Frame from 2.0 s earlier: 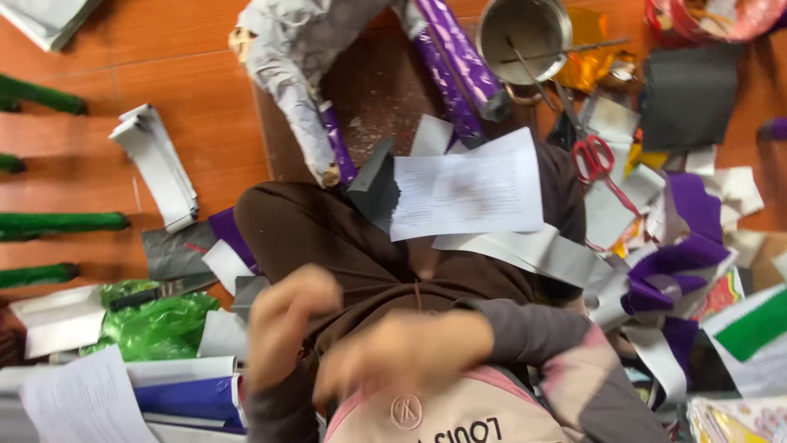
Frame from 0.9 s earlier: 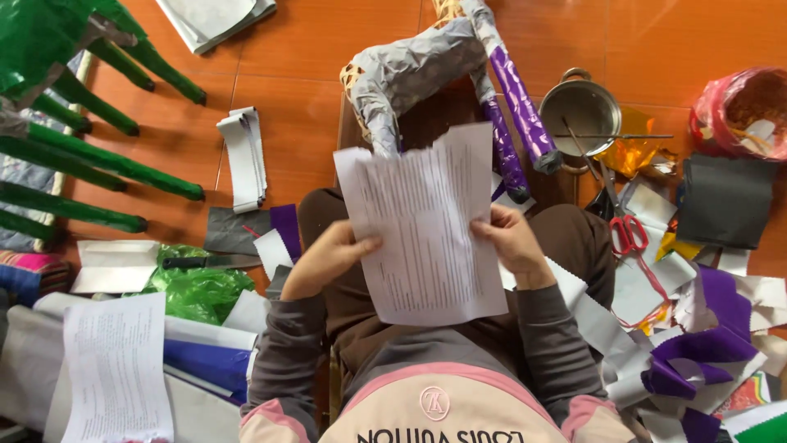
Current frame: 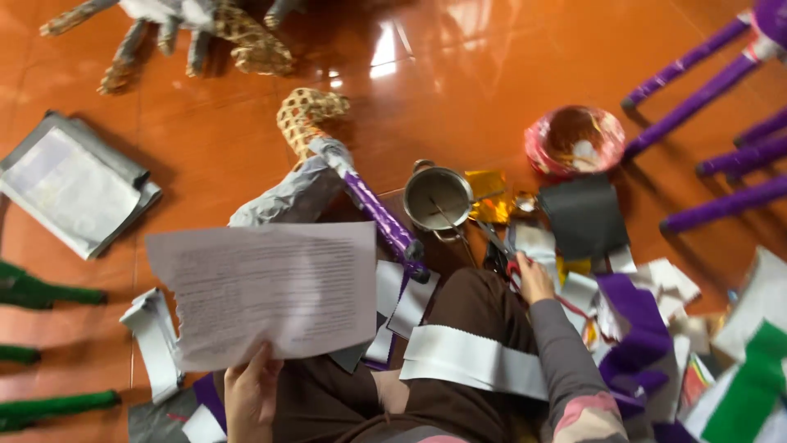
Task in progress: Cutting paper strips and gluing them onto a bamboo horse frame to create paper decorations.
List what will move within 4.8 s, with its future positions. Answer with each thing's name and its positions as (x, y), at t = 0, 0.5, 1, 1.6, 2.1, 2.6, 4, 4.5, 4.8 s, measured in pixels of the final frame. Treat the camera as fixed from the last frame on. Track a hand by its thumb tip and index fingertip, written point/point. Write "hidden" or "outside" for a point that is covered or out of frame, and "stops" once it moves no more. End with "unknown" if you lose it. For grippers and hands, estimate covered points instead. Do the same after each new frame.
printed paper sheet with torn edge: (271, 293) (197, 298) (110, 400) outside outside outside (365, 359) (381, 359) (411, 349)
printed paper offcut: hidden hidden hidden hidden hidden outside (223, 410) stops
red-handled scissors: (508, 257) (582, 272) (295, 424) outside outside outside (566, 305) (554, 296) (554, 296)
left hand: (262, 345)/(261, 336) (246, 353)/(236, 348) (189, 422)/(184, 417) outside outside outside (331, 390)/(331, 393) (335, 375)/(338, 369) (374, 358)/(376, 353)
right hand: (524, 274)/(519, 250) (559, 297)/(562, 269) (298, 441)/(292, 435) outside outside outside (570, 302)/(574, 288) (509, 285)/(515, 273) (431, 347)/(429, 319)

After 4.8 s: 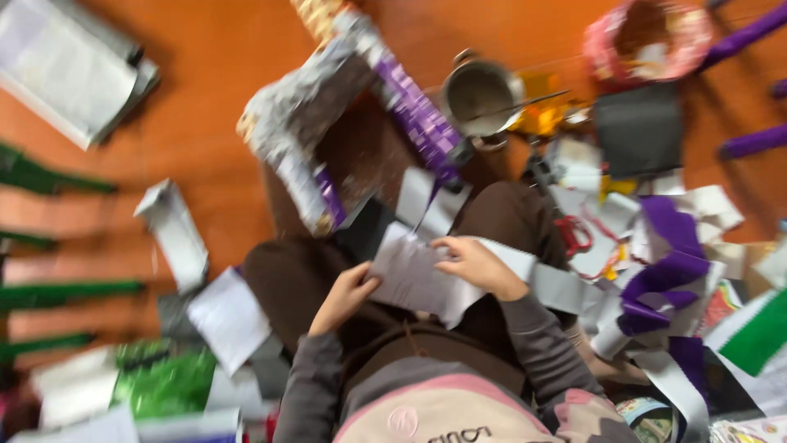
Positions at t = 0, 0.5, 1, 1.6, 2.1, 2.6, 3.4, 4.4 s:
printed paper sheet with torn edge: (416, 273) (498, 242) (413, 246) (397, 261) (334, 246) (321, 237) (282, 233) (315, 215)
small black paper piece: (365, 226) (377, 233) (367, 266) (361, 275) (324, 276) (330, 269) (316, 231) (350, 228)
bamboo horse frame with purple legs: (320, 92) (320, 92) (320, 92) (320, 92) (320, 92) (320, 92) (306, 106) (309, 101)
left hand: (377, 280)/(379, 275) (354, 233)/(338, 216) (360, 255)/(363, 250) (360, 257)/(367, 252) (307, 254)/(318, 243) (312, 245)/(330, 233) (316, 230)/(317, 223) (327, 215)/(303, 201)
right hand: (436, 272)/(436, 244) (498, 246)/(492, 234) (438, 250)/(429, 237) (412, 255)/(412, 247) (369, 236)/(368, 227) (354, 268)/(330, 250) (306, 218)/(315, 210) (315, 213)/(314, 175)

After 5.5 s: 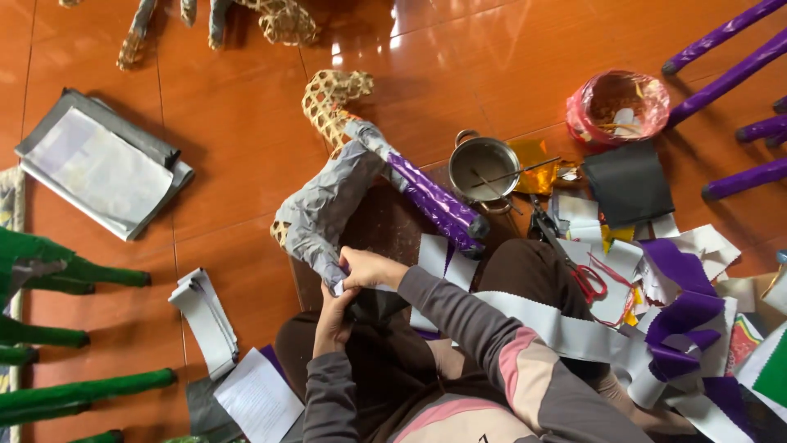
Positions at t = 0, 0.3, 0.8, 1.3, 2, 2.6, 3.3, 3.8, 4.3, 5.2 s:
printed paper sheet with torn edge: (338, 287) (343, 287) (376, 277) (374, 273) (355, 268) (341, 276) (346, 270) hidden hidden hidden
small black paper piece: (369, 302) (378, 305) (376, 294) (374, 294) (366, 296) (360, 295) (358, 295) (352, 292) (345, 290) (351, 311)
long purple strip with white backing: (559, 330) (559, 330) (559, 330) (559, 330) (559, 330) (559, 330) (559, 330) (559, 330) (548, 319) (548, 235)
bamboo horse frame with purple legs: (338, 187) (344, 192) (324, 181) (330, 178) (332, 175) (335, 174) (333, 176) (337, 170) (337, 167) (347, 194)
left hand: (357, 289)/(334, 265) (362, 284)/(339, 265) (361, 277)/(339, 262) (365, 274)/(347, 258) (361, 273)/(349, 256) (352, 271)/(344, 255) (359, 271)/(344, 258) (354, 272)/(342, 258) (346, 268)/(340, 263) (349, 297)/(343, 283)
right hand: (342, 288)/(343, 263) (351, 289)/(350, 268) (418, 298)/(406, 291) (377, 279)/(378, 280) (346, 260)/(360, 258) (330, 246)/(335, 223) (364, 253)/(363, 233) (365, 305)/(369, 283) (476, 301)/(471, 275) (462, 175)/(464, 178)

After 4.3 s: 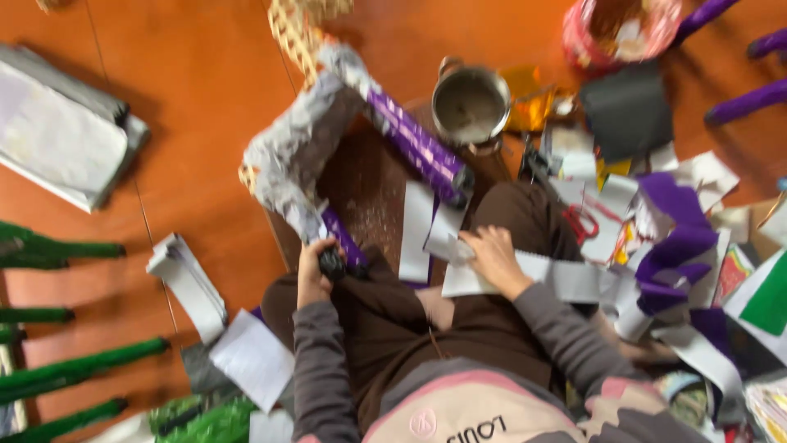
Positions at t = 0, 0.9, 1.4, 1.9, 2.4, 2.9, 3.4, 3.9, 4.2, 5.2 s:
small black paper piece: (331, 262) (341, 281) (340, 290) (346, 273) hidden hidden hidden (349, 287) (349, 287) hidden
long purple strip with white backing: (541, 273) (540, 184) (550, 198) (535, 205) (428, 232) (412, 246) (399, 248) (400, 242) (404, 237) (422, 232)
bamboo horse frame with purple legs: (307, 129) (323, 157) (326, 158) (328, 148) (333, 144) (321, 147) (322, 147) (322, 147) (322, 147) (330, 146)
left hand: (331, 239)/(323, 233) (338, 266)/(331, 252) (344, 270)/(335, 253) (347, 250)/(337, 234) (323, 245)/(338, 233) (296, 257)/(324, 255) (321, 271)/(323, 267) (321, 270)/(326, 267) (325, 271)/(312, 267) (362, 260)/(345, 251)
right hand: (468, 260)/(461, 235) (446, 126)/(450, 129) (445, 139)/(444, 142) (407, 196)/(389, 180) (338, 265)/(320, 250) (335, 278)/(315, 269) (372, 275)/(372, 280) (360, 256)/(358, 252) (360, 256)/(359, 253) (338, 248)/(344, 246)

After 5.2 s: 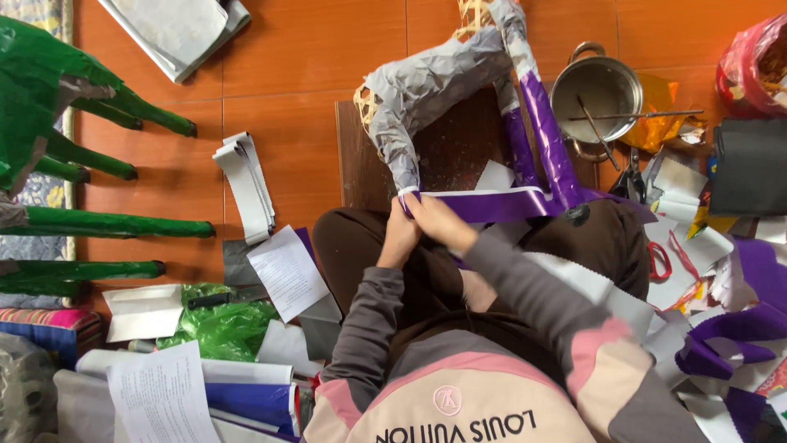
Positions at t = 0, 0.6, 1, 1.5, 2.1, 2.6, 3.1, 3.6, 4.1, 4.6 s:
small black paper piece: hidden (421, 234) (407, 237) (412, 237) (417, 238) (411, 236) (404, 240) (403, 240) stops
long purple strip with white backing: (498, 204) (493, 198) (327, 191) (335, 136) (482, 167) (440, 162) (422, 163) (361, 199) (370, 200) (335, 186)
left hand: (426, 209)/(410, 194) (407, 206)/(403, 188) (320, 187)/(274, 175) (356, 135)/(320, 102) (415, 191)/(397, 168) (418, 199)/(412, 188) (407, 215)/(388, 192) (347, 215)/(320, 203) (385, 204)/(395, 203) (363, 193)/(339, 186)
right hand: (410, 190)/(413, 189) (399, 195)/(397, 196) (392, 202)/(395, 194) (379, 225)/(409, 172) (450, 182)/(443, 174) (424, 186)/(415, 202) (378, 189)/(378, 192) (379, 180)/(378, 181) stops

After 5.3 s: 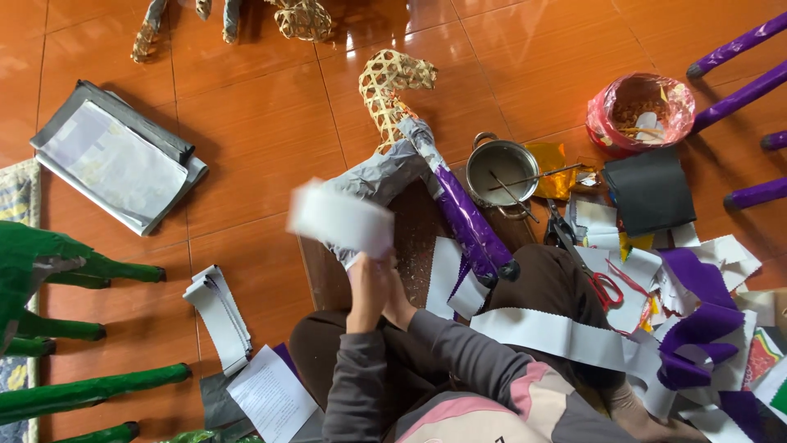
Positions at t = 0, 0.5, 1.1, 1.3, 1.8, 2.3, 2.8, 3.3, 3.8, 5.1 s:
long purple strip with white backing: (344, 219) (422, 228) (423, 246) (415, 253) (314, 282) (366, 209) (397, 227) (354, 251) (359, 271) (355, 264)
bamboo horse frame with purple legs: (381, 176) (373, 181) (372, 178) (374, 174) (367, 174) (367, 174) (372, 178) (368, 180) stops
left hand: (371, 252)/(367, 243) (373, 270)/(366, 258) (384, 271)/(355, 254) (378, 272)/(349, 256) (315, 275)/(275, 277) (371, 233)/(340, 211) (369, 260)/(361, 252) (365, 258)/(357, 249) (377, 276)/(334, 261) (312, 218)/(295, 203)
right hand: (353, 285)/(357, 265) (395, 248)/(390, 249) (469, 225)/(464, 221) (358, 263)/(363, 262) (343, 250)/(340, 262) (371, 247)/(370, 245) (394, 233)/(395, 231) (347, 253)/(352, 232) (340, 251)/(350, 238) (348, 250)/(347, 253)

